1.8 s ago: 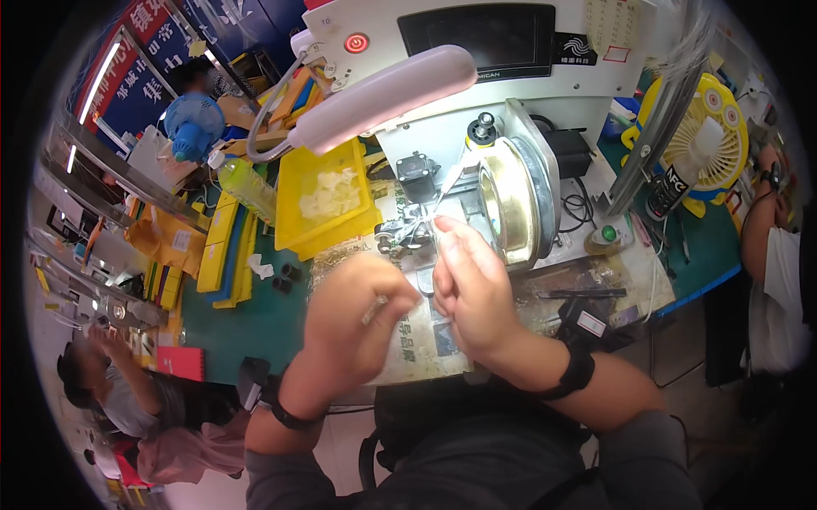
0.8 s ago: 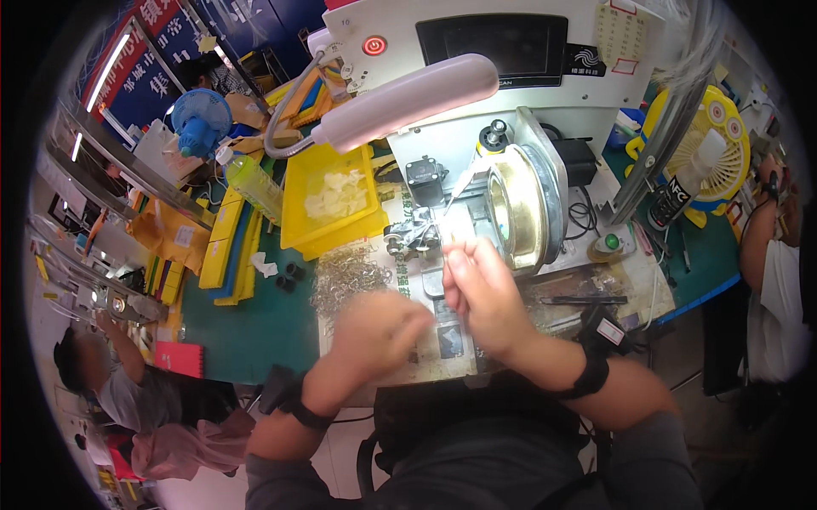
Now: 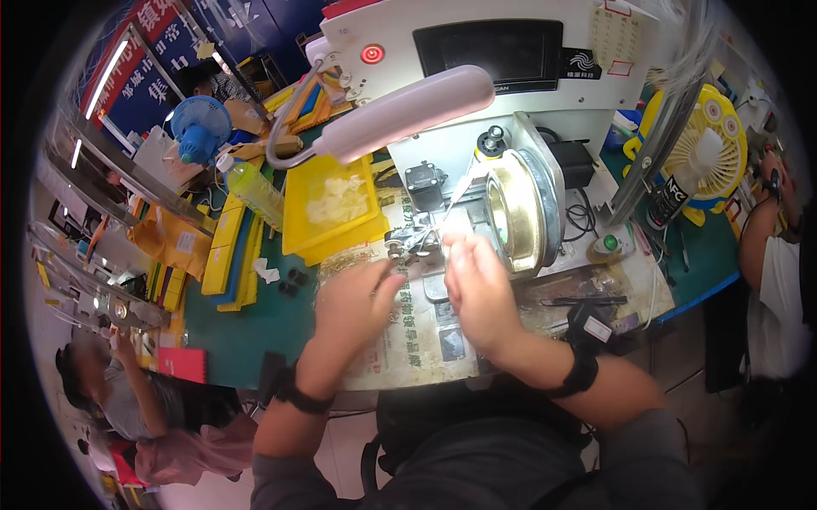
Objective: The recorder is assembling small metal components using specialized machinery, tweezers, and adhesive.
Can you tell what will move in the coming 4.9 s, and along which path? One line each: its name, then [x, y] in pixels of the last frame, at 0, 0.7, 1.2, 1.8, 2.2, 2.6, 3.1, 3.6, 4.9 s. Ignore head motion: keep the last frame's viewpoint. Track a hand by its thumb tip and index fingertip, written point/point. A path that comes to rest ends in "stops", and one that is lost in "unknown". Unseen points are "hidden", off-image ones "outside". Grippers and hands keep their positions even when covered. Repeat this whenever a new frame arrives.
wooden cotton swab: hidden hidden hidden [469, 300] [469, 297] [517, 287] [517, 299] [497, 300] [497, 300]
left hand: [402, 279]/[395, 275] [426, 337]/[422, 333] [434, 210]/[435, 218] [433, 301]/[445, 291] [431, 305]/[443, 299] [430, 304]/[441, 297] [429, 305]/[439, 299] [425, 306]/[437, 300] [388, 280]/[391, 278]
right hand: [447, 253]/[440, 259] [449, 275]/[441, 283] [442, 224]/[441, 233] [502, 334]/[478, 316] [491, 326]/[469, 308] [524, 315]/[519, 296] [522, 316]/[515, 300] [566, 302]/[578, 267] [607, 273]/[618, 239]

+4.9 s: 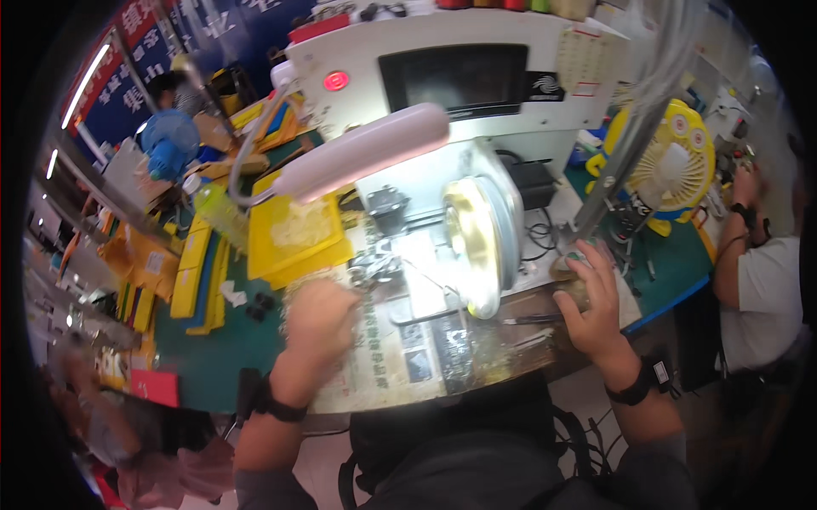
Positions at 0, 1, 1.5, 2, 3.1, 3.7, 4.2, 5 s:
left hand: [352, 305]/[355, 303] [321, 286]/[320, 277] [327, 282]/[325, 276] [343, 287]/[341, 280] [327, 293]/[324, 291] [326, 375]/[334, 355] outside [330, 267]/[354, 260]
right hand: [569, 290]/[580, 256] [660, 97]/[663, 100] unknown

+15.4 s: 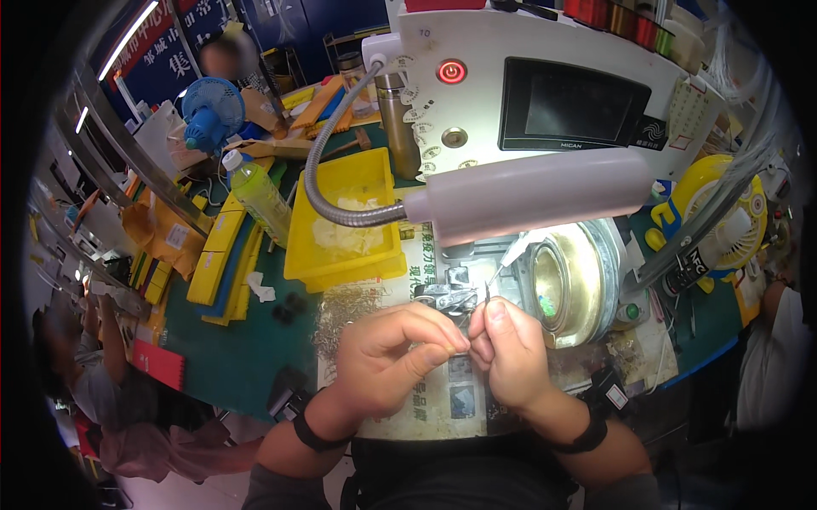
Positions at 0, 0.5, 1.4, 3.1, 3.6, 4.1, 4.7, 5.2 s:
small metal component: [462, 295] [462, 295] hidden hidden [471, 365] [495, 359] stops
right hand: [494, 303]/[471, 333] [496, 317]/[478, 349] [537, 368]/[541, 352] [451, 278]/[448, 274] [496, 358]/[493, 363] [516, 374]/[519, 361] [500, 379]/[507, 361] [724, 216]/[727, 224]

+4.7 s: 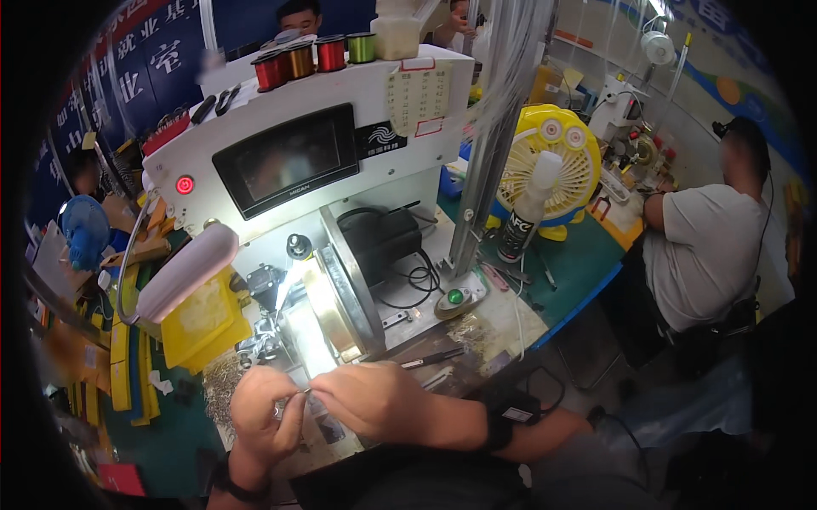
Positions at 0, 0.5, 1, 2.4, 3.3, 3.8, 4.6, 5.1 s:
white glue bottle: [545, 175] [541, 168] [351, 371] [559, 256] [542, 178] stops
black utility knife: [431, 360] [431, 360] [431, 360] [431, 360] [431, 360] [420, 363] [327, 389] [312, 380]
small metal component: [306, 390] [313, 389] [319, 387] hidden [310, 391] [318, 386] [324, 392] [323, 393]
left hand: [297, 395]/[294, 395] [302, 397]/[296, 394] [314, 394]/[306, 387] [317, 394]/[310, 392] [307, 398]/[301, 394] [311, 392]/[305, 388] [314, 402]/[309, 395] [317, 405]/[310, 397]
right hand: [333, 401]/[328, 385] [537, 167]/[547, 172] [393, 387]/[409, 331] [587, 251]/[581, 228] [489, 320]/[490, 307] [457, 358]/[462, 345] [386, 394]/[384, 366] [349, 393]/[357, 361]

